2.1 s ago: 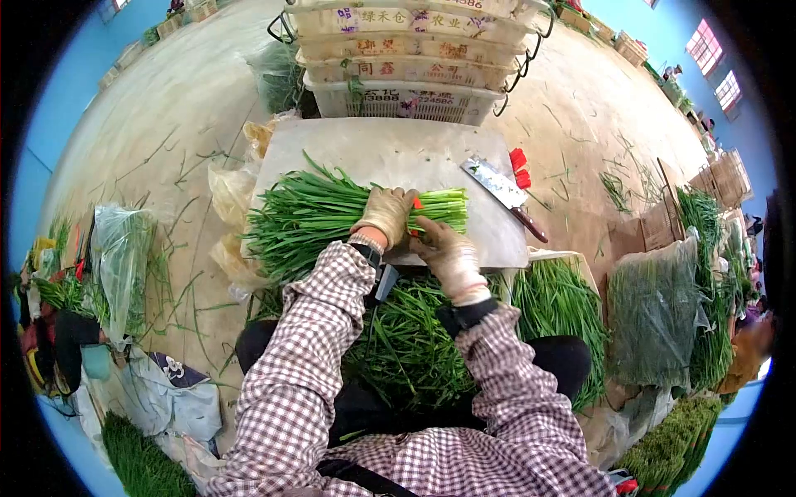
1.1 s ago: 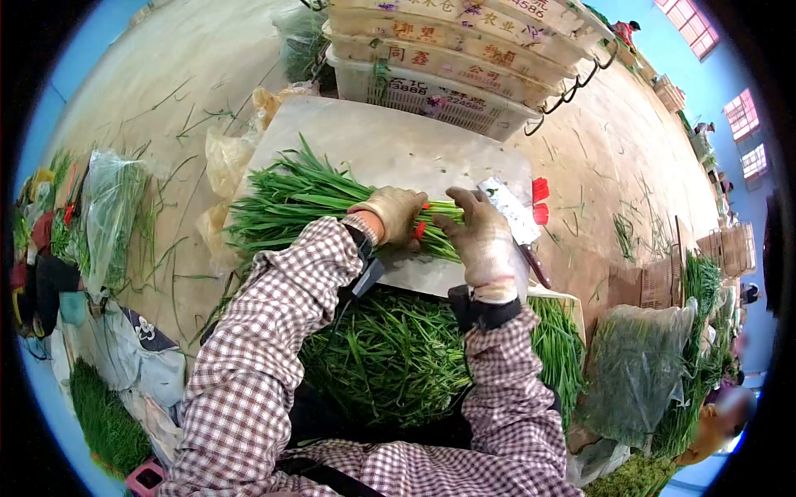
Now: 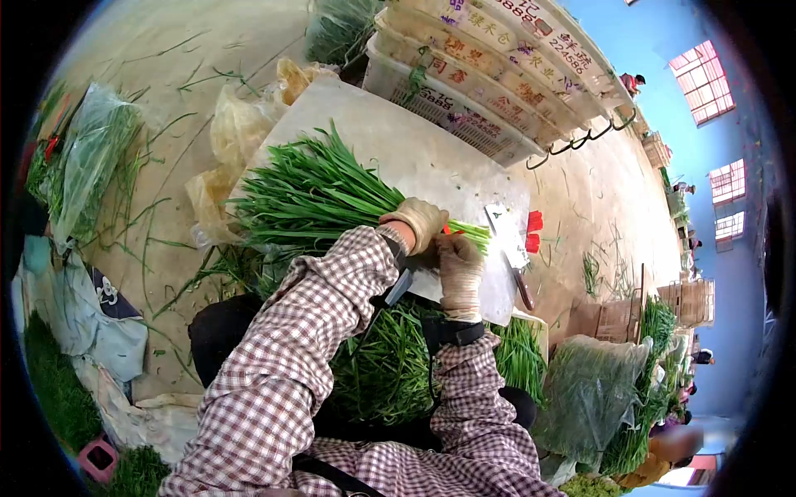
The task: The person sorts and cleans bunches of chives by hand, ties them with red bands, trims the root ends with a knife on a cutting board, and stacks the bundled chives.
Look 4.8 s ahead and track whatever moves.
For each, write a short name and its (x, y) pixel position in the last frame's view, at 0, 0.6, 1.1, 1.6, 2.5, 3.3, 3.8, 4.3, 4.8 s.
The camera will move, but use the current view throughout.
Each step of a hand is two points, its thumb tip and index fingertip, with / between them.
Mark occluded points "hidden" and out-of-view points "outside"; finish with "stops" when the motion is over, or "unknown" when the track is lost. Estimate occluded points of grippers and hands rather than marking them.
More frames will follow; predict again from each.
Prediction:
tied chive bundle: (348, 205) (346, 207) (345, 205) (352, 210) (417, 224) (553, 155) (371, 298) (363, 211) (384, 214)
red band: (449, 231) (443, 239) (445, 231) (433, 217) (411, 192) (544, 150) (461, 207) (417, 237) (414, 250)
left hand: (421, 234)/(431, 221) (433, 267)/(433, 226) (428, 234)/(431, 224) (433, 228)/(437, 223) (415, 260)/(406, 238) (475, 461)/(497, 411) (378, 361)/(318, 118) (411, 257)/(426, 200) (440, 268)/(448, 209)
right hand: (438, 238)/(437, 236) (464, 230)/(458, 216) (439, 253)/(447, 245) (441, 248)/(446, 243) (423, 203)/(422, 198) (594, 147)/(599, 156) (496, 347)/(488, 240) (421, 268)/(420, 257) (525, 289)/(532, 273)

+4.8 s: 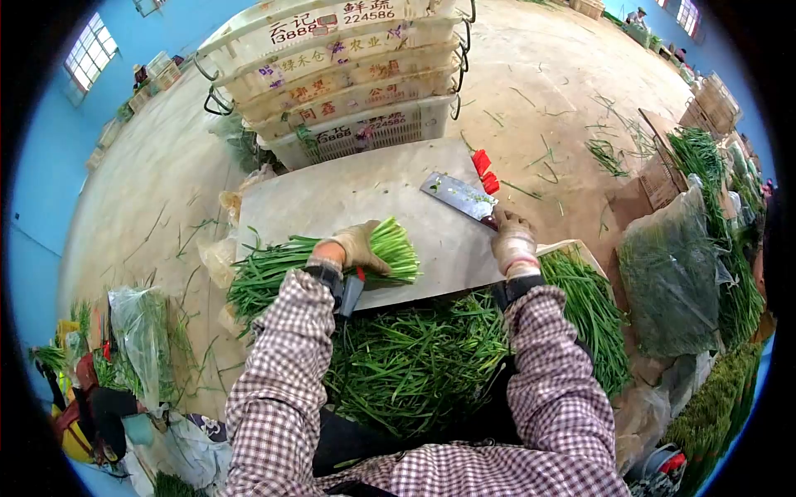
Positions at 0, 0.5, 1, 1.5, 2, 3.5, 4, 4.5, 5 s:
tied chive bundle: (317, 263) (313, 275) (311, 278) (314, 279) (321, 272) (227, 299) (217, 379) (299, 420) (310, 406)
red band: (361, 272) hidden hidden hidden hidden (219, 296) (242, 421) (333, 447) (270, 392)
cleaver with wooden handle: (468, 203) (471, 191) (430, 250) (411, 271) (387, 227) (421, 287) (432, 238) (437, 244) (443, 250)
left hand: (386, 274)/(373, 221) (384, 277)/(367, 230) (385, 282)/(371, 236) (384, 279)/(373, 244) (382, 276)/(375, 242) (194, 312)/(197, 285) (251, 424)/(192, 351) (314, 461)/(255, 370) (256, 390)/(235, 313)
right hand: (498, 232)/(496, 212) (473, 247)/(488, 218) (443, 309)/(451, 283) (426, 311)/(432, 303) (406, 262)/(411, 252) (469, 298)/(455, 288) (467, 274)/(457, 261) (372, 421)/(373, 383) (453, 446)/(471, 358)

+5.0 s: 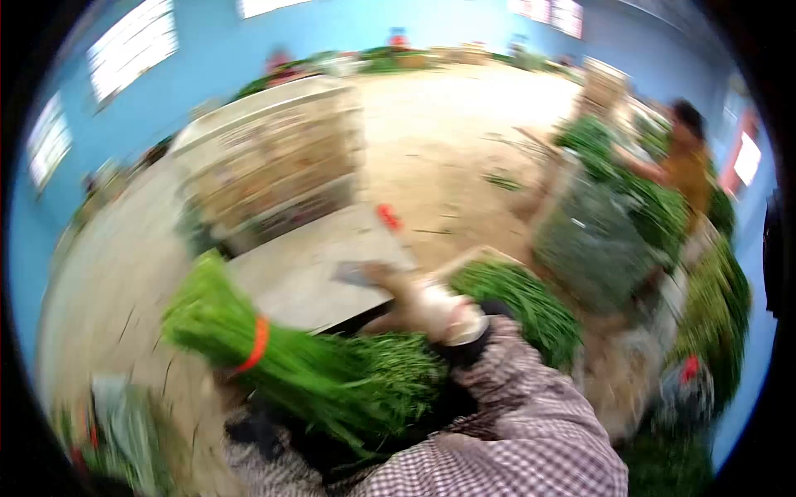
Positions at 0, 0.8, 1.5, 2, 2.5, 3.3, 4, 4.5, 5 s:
tied chive bundle: (286, 354) (681, 317) hidden hidden hidden hidden hidden hidden hidden
red band: (257, 345) (682, 311) hidden hidden hidden hidden hidden hidden hidden
cleaver with wooden handle: (358, 275) (358, 275) (358, 275) (358, 275) (358, 275) (358, 275) (358, 275) (368, 258) (370, 255)
left hand: (249, 328)/(232, 295) (605, 269)/(609, 249) (552, 354)/(544, 349) (550, 356)/(541, 347) (494, 292)/(494, 297) (418, 322)/(422, 328) (433, 280)/(417, 266) (405, 259)/(391, 245) (486, 259)/(474, 248)
right hand: (370, 310)/(361, 256) (618, 394)/(645, 361) unknown

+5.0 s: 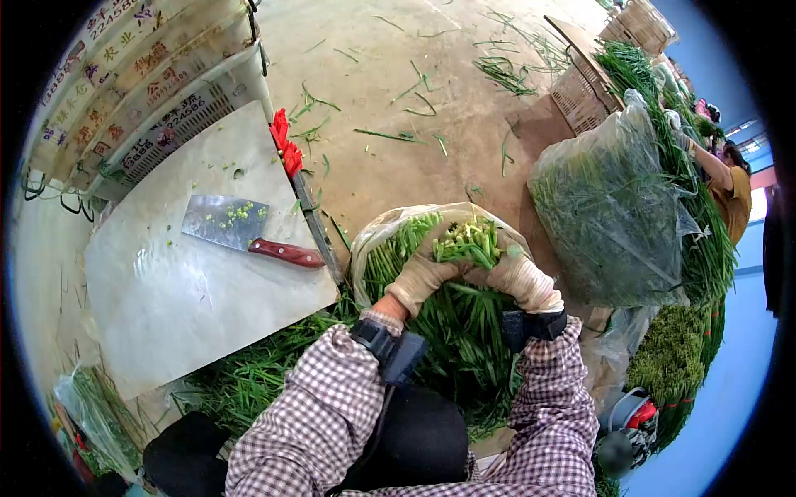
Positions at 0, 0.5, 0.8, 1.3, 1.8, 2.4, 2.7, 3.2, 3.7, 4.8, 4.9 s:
loose bunch of chives: (470, 261) (460, 269) (457, 272) (450, 271) (447, 270) (493, 295) (583, 344) (596, 399) (689, 484) (147, 286) (153, 292)
left hand: (466, 269)/(446, 224) (438, 269)/(439, 232) (448, 271)/(449, 244) (437, 266)/(442, 231) (442, 271)/(441, 232) (440, 243)/(443, 225) (441, 243)/(420, 222) (490, 319)/(507, 292) (439, 288)/(412, 259) (145, 355)/(152, 345) (145, 351)/(156, 339)
right hand: (463, 277)/(466, 228) (455, 283)/(462, 239) (452, 299)/(454, 233) (444, 292)/(441, 239) (440, 290)/(436, 214) (481, 295)/(489, 244) (658, 349)/(662, 289) (649, 414)/(694, 323) unknown

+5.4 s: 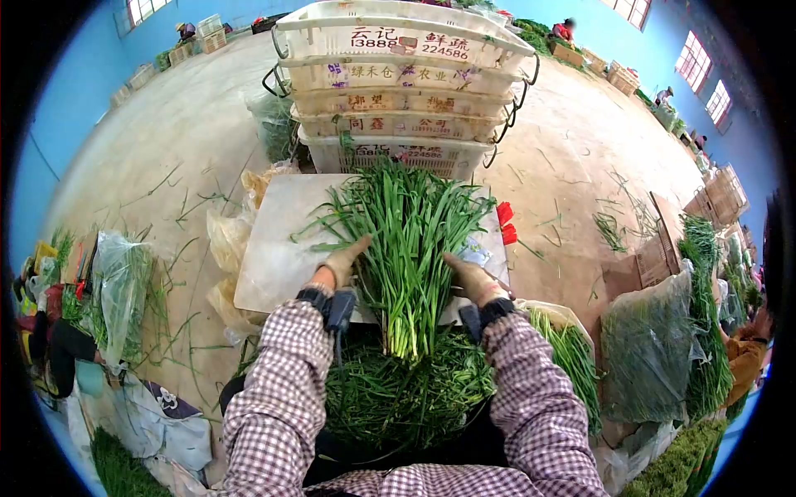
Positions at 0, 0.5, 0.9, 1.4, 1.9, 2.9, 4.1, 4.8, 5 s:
loose bunch of chives: (408, 255) (400, 247) (452, 199) (402, 172) (214, 315) (171, 446) (179, 333) (189, 312) (186, 333)
left hand: (371, 236)/(360, 243) (408, 248)/(403, 242) (466, 259)/(432, 185) (438, 205)/(408, 177) (160, 305)/(173, 289) unknown
right hand: (446, 256)/(441, 261) (390, 275)/(391, 253) (429, 264)/(435, 216) (407, 284)/(440, 226) (412, 372)/(406, 357) (368, 412)/(360, 364) (418, 439)/(415, 413) (387, 418)/(387, 406) (325, 388)/(331, 375)

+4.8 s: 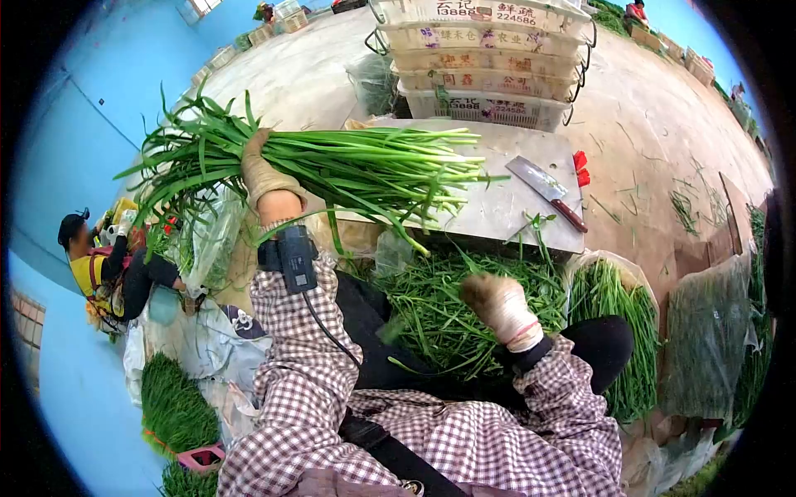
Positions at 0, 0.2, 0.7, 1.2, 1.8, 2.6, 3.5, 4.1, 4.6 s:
loose bunch of chives: (317, 164) (318, 162) (305, 218) (311, 254) (311, 243) (317, 245) (318, 256) (313, 255) (308, 268)
left hand: (261, 127)/(270, 130) (264, 132)/(276, 133) (237, 205)/(254, 197) (242, 246)/(256, 245) (249, 242)/(264, 240) (254, 244)/(267, 240) (253, 251)/(262, 241) (237, 252)/(248, 240) (234, 255)/(243, 240)
right hand: (464, 289)/(466, 281) (419, 223)/(424, 225) (498, 229)/(497, 222) (501, 280)/(491, 263) (395, 253)/(392, 231) (381, 252)/(387, 248) (385, 265)/(380, 234) (434, 272)/(405, 257) (418, 239)/(413, 228)

